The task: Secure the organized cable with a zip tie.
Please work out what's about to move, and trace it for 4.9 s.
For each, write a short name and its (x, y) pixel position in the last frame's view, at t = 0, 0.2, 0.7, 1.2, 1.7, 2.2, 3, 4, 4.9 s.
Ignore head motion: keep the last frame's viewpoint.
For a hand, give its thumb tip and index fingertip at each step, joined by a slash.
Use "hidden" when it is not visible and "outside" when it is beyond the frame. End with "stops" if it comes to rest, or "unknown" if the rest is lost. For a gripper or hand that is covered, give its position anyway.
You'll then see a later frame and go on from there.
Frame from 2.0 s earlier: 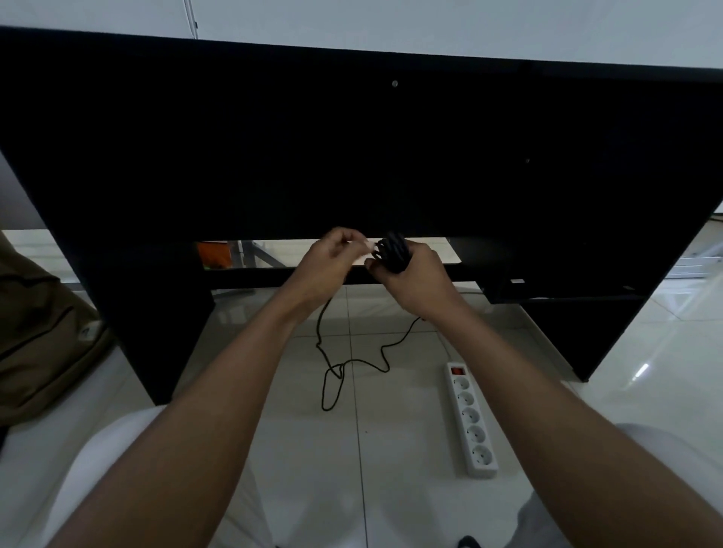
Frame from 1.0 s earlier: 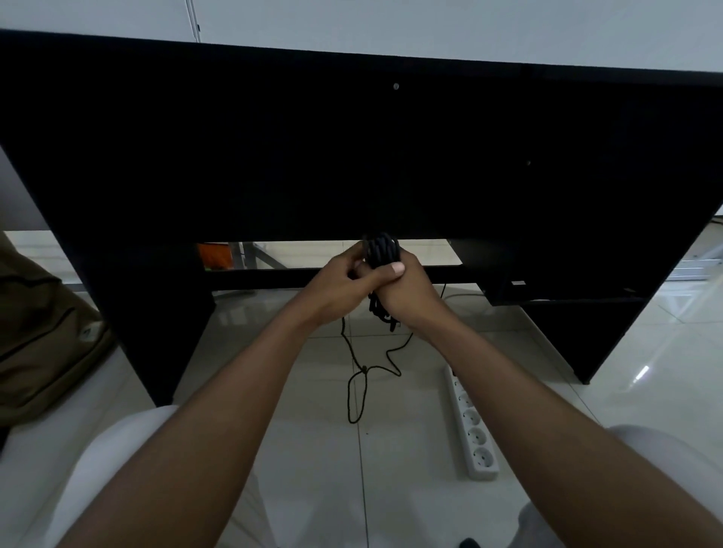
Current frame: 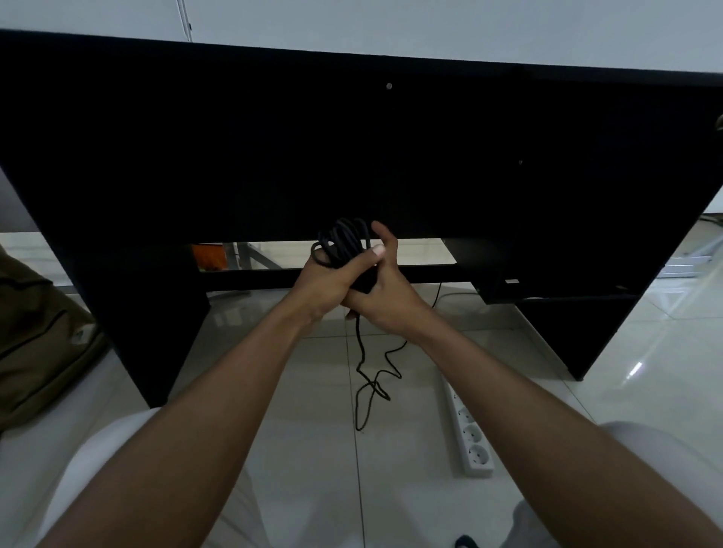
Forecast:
black cable: (348, 249) (337, 239) (264, 221) (352, 267) (366, 267) (324, 237) (269, 226) (349, 259) (311, 236)
left hand: (381, 250)/(377, 258) (357, 232)/(364, 241) (286, 206)/(277, 219) (398, 273)/(366, 289) (393, 285)/(386, 287) (348, 248)/(355, 251) (292, 206)/(278, 224) (379, 277)/(363, 285) (321, 210)/(336, 232)
right hand: (332, 291)/(374, 217) (331, 299)/(374, 219) (382, 253)/(400, 288) (391, 238)/(386, 224) (385, 234)/(392, 238) (359, 257)/(346, 244) (368, 263)/(388, 281) (379, 229)/(380, 233) (354, 293)/(344, 294)

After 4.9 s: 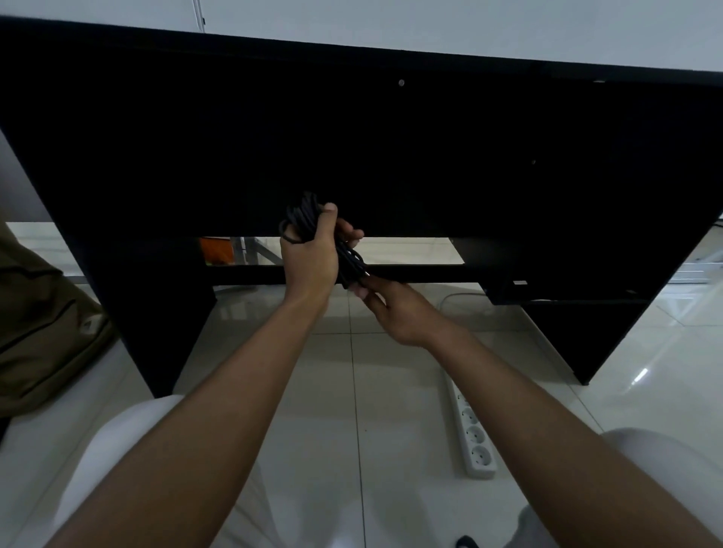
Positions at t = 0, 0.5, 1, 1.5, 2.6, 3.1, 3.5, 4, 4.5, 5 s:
black cable: (321, 232) (339, 245) (349, 341) (348, 361) (392, 326) (396, 320) (393, 317) (389, 318) (375, 340) (358, 356)
left hand: (331, 206)/(346, 228) (357, 233)/(341, 235) (380, 308)/(369, 332) (381, 345)/(361, 353) (399, 307)/(401, 295) (396, 297)/(399, 306) (398, 298)/(393, 304) (405, 306)/(396, 309) (342, 347)/(335, 350) (271, 421)/(251, 408)
right hand: (362, 291)/(352, 291) (375, 316)/(358, 308) (360, 341)/(374, 306) (362, 351)/(372, 312) (406, 314)/(400, 309) (395, 345)/(391, 328) (388, 338)/(386, 313) (398, 333)/(397, 325) (383, 343)/(383, 330) (376, 365)/(376, 357)

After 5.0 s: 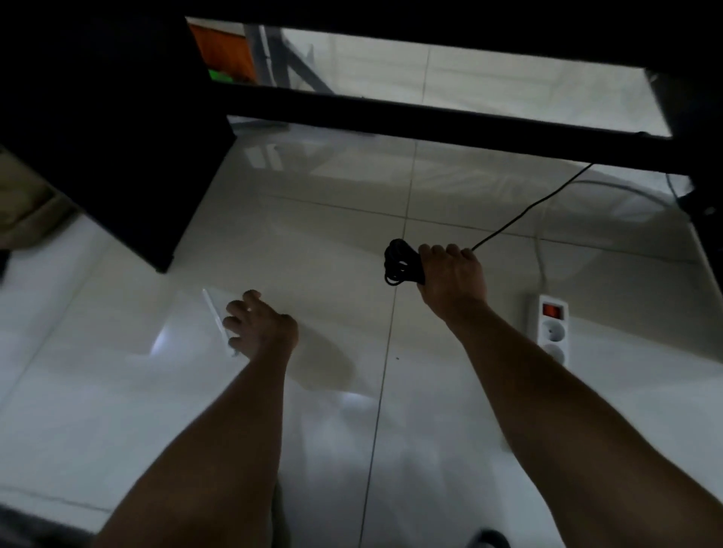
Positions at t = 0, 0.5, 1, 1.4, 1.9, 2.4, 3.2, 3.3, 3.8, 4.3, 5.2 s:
black cable: (409, 264) (407, 272) (421, 266) (464, 253) (485, 251) (492, 249) (485, 282) (485, 283) (470, 280) stops
white zip tie: (219, 322) (244, 312) (386, 252) (490, 234) (496, 251) (510, 257) (493, 283) (493, 285) (475, 281) (478, 281) (484, 274)
left hand: (281, 321)/(258, 300) (244, 344)/(231, 339) (370, 288)/(377, 284) (453, 273)/(459, 273) (459, 274)/(464, 280) (489, 276)/(487, 261) (499, 268)/(494, 262) (498, 270)/(496, 261) (473, 261)/(473, 251) (477, 263)/(477, 252) (484, 272)/(483, 247)
right hand: (432, 282)/(435, 273) (429, 296)/(433, 285) (431, 280)/(440, 266) (461, 275)/(474, 247) (473, 283)/(499, 238) (484, 273)/(505, 249) (478, 301)/(480, 290) (479, 304)/(481, 289) (441, 297)/(456, 266) (453, 286)/(466, 271) (450, 290)/(463, 278)

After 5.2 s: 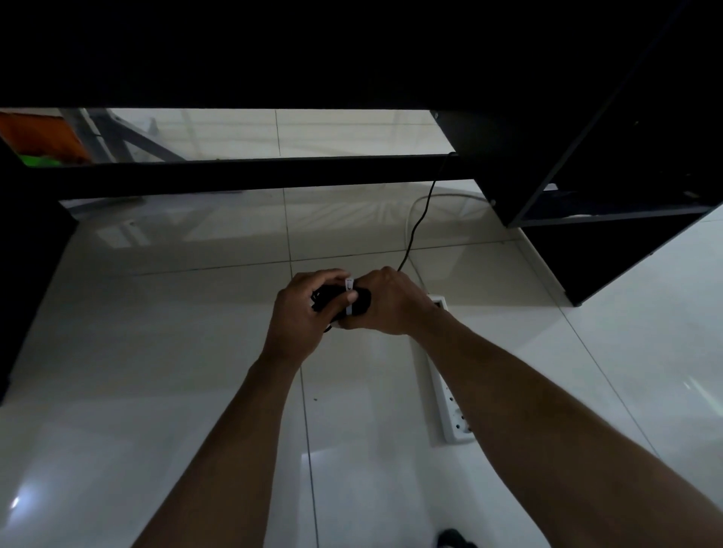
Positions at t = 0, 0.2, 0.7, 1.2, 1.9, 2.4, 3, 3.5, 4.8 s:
left hand: (354, 293)/(348, 272) (355, 295)/(349, 266) (350, 297)/(345, 277) (350, 302)/(346, 282) (350, 302)/(347, 284) (351, 305)/(347, 291) (345, 294)/(341, 281) (346, 302)/(344, 291) (331, 291)/(333, 290)
right hand: (334, 318)/(344, 303) (336, 321)/(349, 309) (336, 322)/(346, 307) (335, 326)/(345, 310) (339, 326)/(348, 310) (342, 321)/(349, 300) (341, 313)/(347, 280) (343, 335)/(352, 294) (338, 314)/(343, 286)

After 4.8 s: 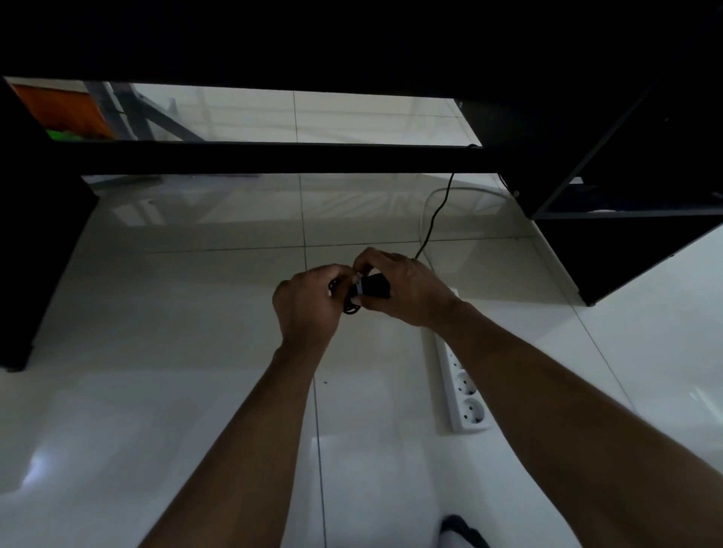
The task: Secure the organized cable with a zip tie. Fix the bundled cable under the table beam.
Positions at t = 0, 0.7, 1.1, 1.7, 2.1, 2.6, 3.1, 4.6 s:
black cable: (365, 288) (371, 285) (375, 289) (362, 287) (371, 288) (361, 261) (335, 175) (321, 117)
white zip tie: (357, 288) (363, 281) (359, 283) (354, 287) (362, 287) (355, 262) (335, 175) (325, 114)
left hand: (349, 276)/(350, 274) (355, 268)/(355, 280) (357, 276)/(357, 289) (341, 274)/(350, 271) (350, 277)/(355, 283) (351, 248)/(347, 236) (358, 217)/(341, 195) (275, 171)/(270, 142)
right hand: (355, 299)/(361, 271) (365, 277)/(375, 276) (367, 283)/(376, 282) (350, 303)/(360, 272) (362, 298)/(371, 279) (355, 272)/(366, 242) (317, 180)/(334, 183) (322, 118)/(328, 118)

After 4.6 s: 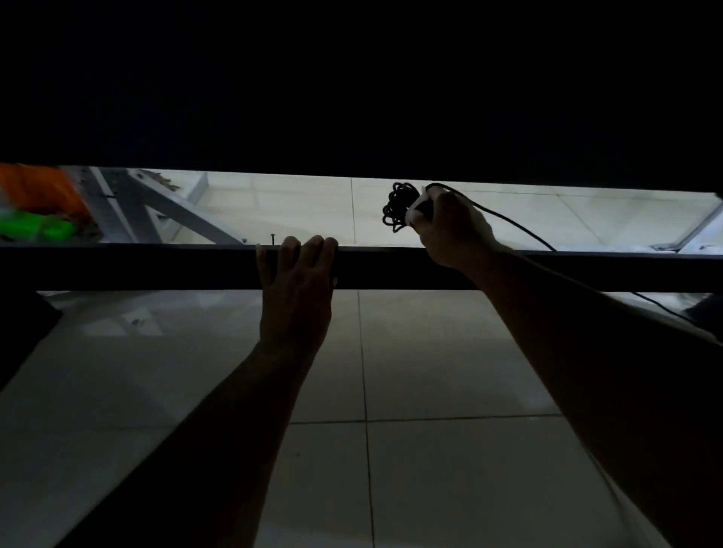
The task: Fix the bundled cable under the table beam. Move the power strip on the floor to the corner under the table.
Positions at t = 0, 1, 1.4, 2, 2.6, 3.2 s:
black cable: (407, 207) (398, 293) (398, 293) (398, 293) (398, 293) hidden
left hand: (328, 286)/(325, 243) (335, 280)/(323, 240) (365, 339)/(342, 262) outside outside outside
right hand: (412, 210)/(418, 209) (418, 214)/(417, 234) (426, 347)/(433, 306) outside outside outside

